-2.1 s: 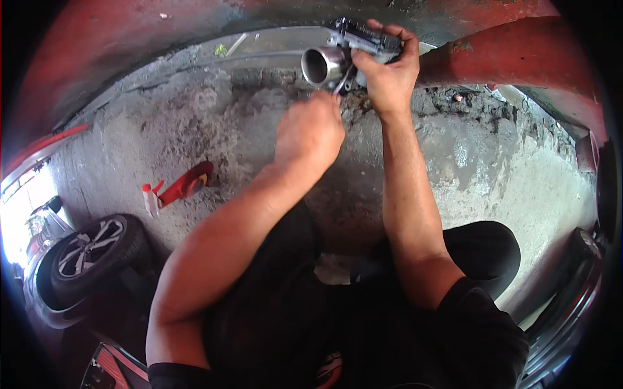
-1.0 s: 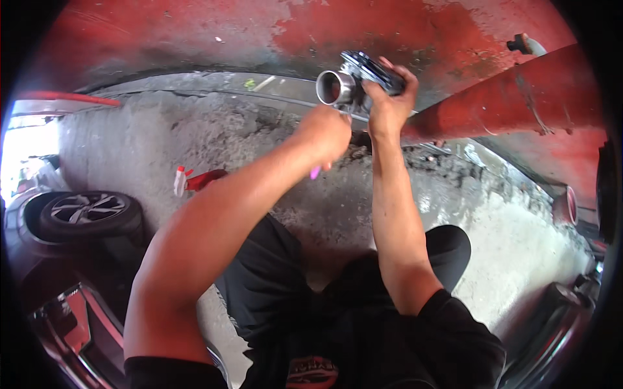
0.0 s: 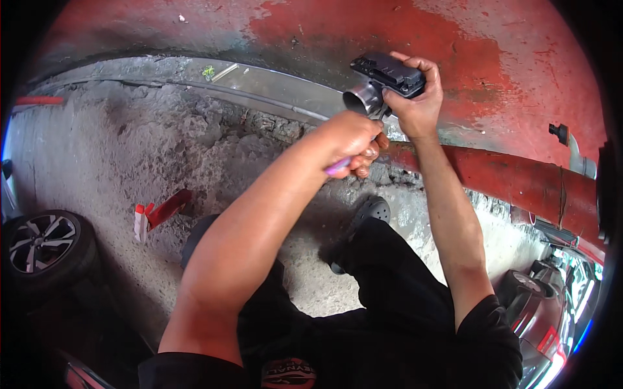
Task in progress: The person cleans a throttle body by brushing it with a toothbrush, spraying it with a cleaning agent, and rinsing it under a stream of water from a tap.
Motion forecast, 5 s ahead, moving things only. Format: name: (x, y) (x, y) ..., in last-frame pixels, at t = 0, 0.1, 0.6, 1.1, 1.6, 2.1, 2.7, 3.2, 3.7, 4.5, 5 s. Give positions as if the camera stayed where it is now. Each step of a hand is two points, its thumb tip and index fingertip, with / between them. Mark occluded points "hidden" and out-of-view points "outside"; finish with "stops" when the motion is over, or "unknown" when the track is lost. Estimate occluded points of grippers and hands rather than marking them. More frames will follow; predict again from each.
purple toothbrush: (353, 149) (374, 113) (350, 155) (364, 142) (360, 146) (354, 142) (351, 148) (344, 125) (365, 154) (330, 129) (321, 104)
left hand: (374, 120)/(373, 135) (376, 121)/(368, 128) (377, 111)/(375, 135) (382, 105)/(382, 132) (378, 113)/(372, 132) (385, 106)/(382, 128) (383, 115)/(376, 133) (358, 92)/(355, 107) (372, 109)/(378, 133) (351, 122)/(343, 124) (348, 102)/(335, 103)
right hand: (383, 85)/(404, 62) (384, 77)/(407, 55) (391, 74)/(415, 56) (395, 73)/(417, 56) (400, 78)/(424, 59) (388, 73)/(405, 50) (386, 79)/(403, 53) (381, 74)/(406, 62) (383, 81)/(408, 72) (408, 86)/(409, 87) (395, 83)/(405, 86)

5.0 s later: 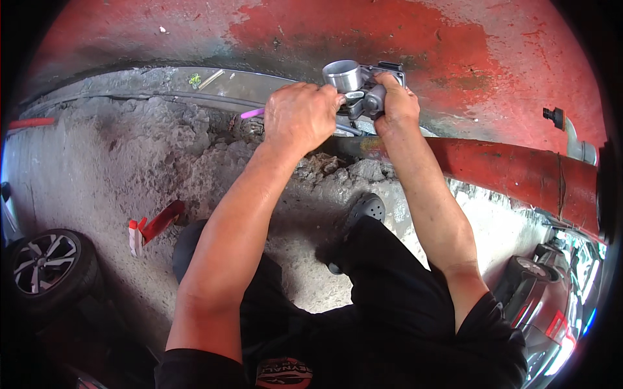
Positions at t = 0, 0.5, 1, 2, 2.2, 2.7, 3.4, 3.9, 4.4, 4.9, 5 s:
silver throttle body with black cover: (362, 89) (385, 96) (409, 98) (390, 101) (400, 103) (389, 107) (377, 111) (369, 106) (383, 106) (359, 107) (368, 104)
purple toothbrush: (302, 104) (338, 120) (339, 124) (316, 138) (304, 105) (312, 101) (305, 135) (284, 108) (281, 106) (278, 106) (274, 107)
left hand: (330, 100)/(317, 102) (342, 119)/(348, 111) (341, 126)/(340, 128) (332, 118)/(327, 121) (323, 86)/(316, 92) (334, 96)/(325, 95) (326, 122)/(328, 127) (311, 100)/(305, 100) (308, 99)/(301, 101) (313, 105)/(302, 107) (313, 98)/(299, 104)
right hand: (379, 76)/(390, 78) (404, 94)/(393, 85) (421, 90)/(399, 82) (411, 93)/(401, 82) (420, 96)/(398, 85) (407, 96)/(385, 92) (389, 102)/(390, 70) (391, 94)/(390, 78) (396, 98)/(406, 76) (374, 102)/(388, 74) (380, 99)/(395, 73)

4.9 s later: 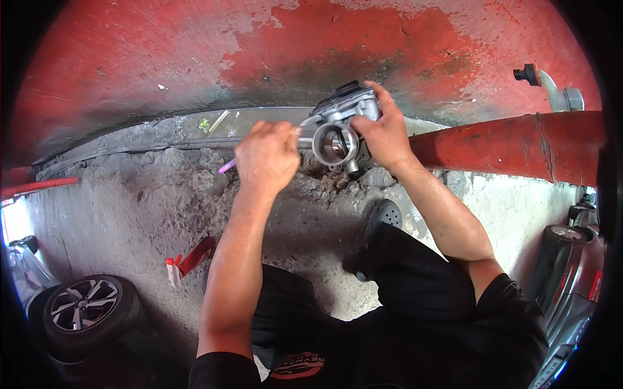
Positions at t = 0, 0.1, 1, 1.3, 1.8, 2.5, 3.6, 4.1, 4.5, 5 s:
silver throttle body with black cover: (344, 126) (351, 121) (351, 121) (351, 115) (360, 117) (353, 123) (352, 121) (361, 124) (357, 128) (374, 117)
purple toothbrush: (271, 144) (269, 144) (302, 119) (292, 119) (257, 145) (261, 169) (279, 192) (261, 174) (292, 268) hidden
left hand: (300, 136)/(292, 140) (298, 130)/(288, 138) (330, 114)/(317, 121) (329, 109)/(317, 116) (297, 124)/(302, 117) (300, 143)/(298, 133) (314, 165)/(313, 161) (285, 174)/(287, 166) (317, 167)/(306, 151) (385, 93)/(368, 90)
right hand: (355, 119)/(363, 87) (359, 114)/(369, 84) (356, 119)/(370, 84) (355, 112)/(369, 75) (367, 129)/(373, 85) (359, 133)/(370, 96) (357, 129)/(366, 92) (370, 129)/(375, 95) (362, 123)/(370, 94) (485, 192)/(487, 154)

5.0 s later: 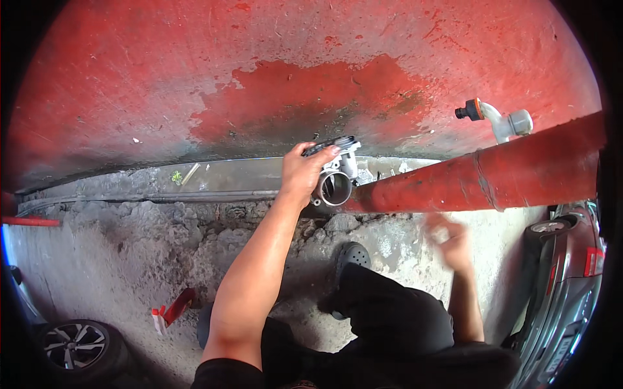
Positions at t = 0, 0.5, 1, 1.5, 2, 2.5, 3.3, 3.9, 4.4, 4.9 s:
silver throttle body with black cover: (333, 170) (387, 144) (386, 138) (373, 143) (378, 144) (352, 132) (367, 128) (383, 123) (367, 137) (364, 140)
left hand: (340, 148)/(327, 145) (388, 130)/(369, 122) (389, 149)/(376, 118) (376, 141)/(362, 125) (368, 153)/(373, 122) (352, 139)/(347, 124) (360, 139)/(362, 112) (378, 142)/(392, 131) (368, 145)/(370, 125) (356, 147)/(358, 132)
right hand: (443, 225)/(442, 190) (497, 110)/(481, 84) (388, 127)/(376, 117) (360, 134)/(362, 118) (384, 118)/(371, 127) (366, 132)/(368, 123) (391, 122)/(369, 122) (394, 123)/(383, 118) (367, 143)/(364, 130) (371, 147)/(378, 133)

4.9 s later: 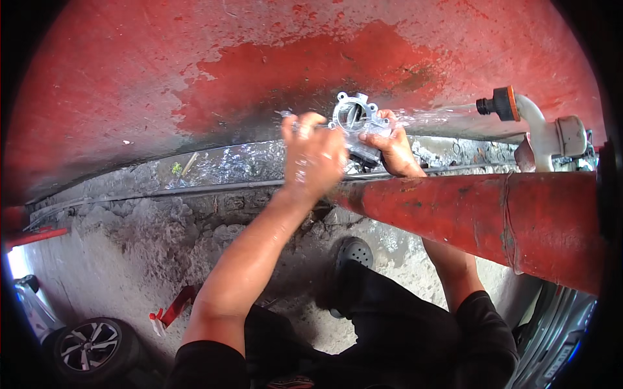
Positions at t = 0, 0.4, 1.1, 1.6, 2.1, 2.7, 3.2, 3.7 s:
silver throttle body with black cover: (358, 126) (356, 133) (318, 124) (372, 127) (372, 135) (365, 126) (364, 119) (336, 117)
left hand: (347, 138)/(348, 119) (342, 113)/(338, 99) (378, 123)/(371, 118) (362, 101)/(356, 103) (349, 102)/(354, 113) (357, 113)/(338, 103) (346, 113)/(352, 112) (325, 118)/(329, 118)
right hand: (366, 135)/(376, 117) (365, 136)/(364, 104) (348, 150)/(336, 130) (367, 140)/(356, 108) (375, 119)/(367, 114) (378, 117)/(359, 123) (380, 112)/(367, 114) (348, 131)/(344, 109)

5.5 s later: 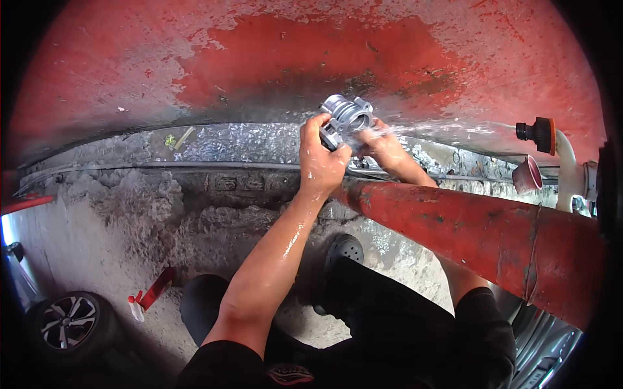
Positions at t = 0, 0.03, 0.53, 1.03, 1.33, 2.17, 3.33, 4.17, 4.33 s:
silver throttle body with black cover: (345, 123) (345, 123) (351, 139) (353, 127) (370, 121) (351, 107) (380, 124) (373, 124) (348, 129)
left hand: (341, 144)/(327, 117) (343, 144)/(328, 117) (340, 138)/(334, 119) (348, 102)/(346, 105) (357, 110)/(361, 113) (357, 117)/(322, 102) (374, 131)/(371, 113) (342, 102)/(357, 103) (335, 114)/(345, 119)
right hand: (361, 126)/(359, 119) (358, 127)/(360, 117) (364, 125)/(360, 107) (354, 114)/(352, 98) (383, 112)/(369, 114) (371, 105)/(357, 113) (404, 124)/(381, 123) (377, 122)/(381, 111) (351, 131)/(361, 103)

